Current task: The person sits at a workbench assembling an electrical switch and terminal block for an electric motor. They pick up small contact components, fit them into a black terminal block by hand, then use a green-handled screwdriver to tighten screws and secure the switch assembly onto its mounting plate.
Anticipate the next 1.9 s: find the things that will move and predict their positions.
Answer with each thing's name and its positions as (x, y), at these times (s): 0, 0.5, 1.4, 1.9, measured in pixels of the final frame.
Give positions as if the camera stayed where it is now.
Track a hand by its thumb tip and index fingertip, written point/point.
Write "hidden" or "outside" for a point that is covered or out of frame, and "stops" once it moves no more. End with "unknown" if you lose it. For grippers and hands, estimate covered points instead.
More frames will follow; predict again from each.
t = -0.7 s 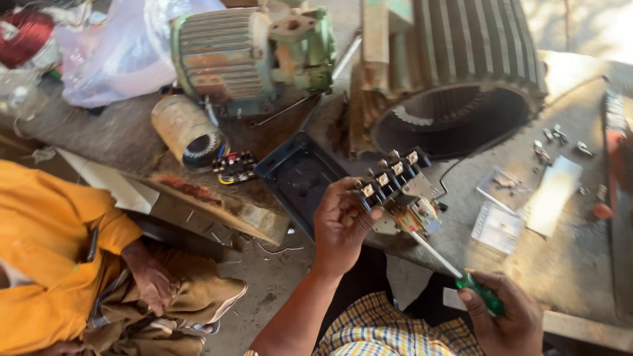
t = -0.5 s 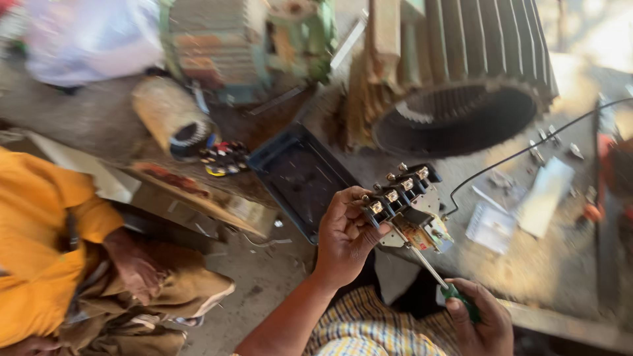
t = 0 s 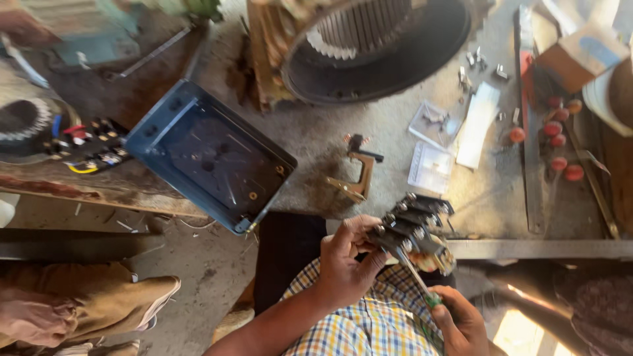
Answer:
black terminal block switch assembly: (414, 232) (399, 217) (383, 207) (377, 208)
green-handled screwdriver: (425, 293) (435, 278) stops
left hand: (392, 251)/(379, 221) (379, 238)/(363, 208) (369, 230)/(354, 203) (363, 230)/(349, 201)
right hand: (431, 300)/(425, 286) (428, 289)/(437, 274) stops

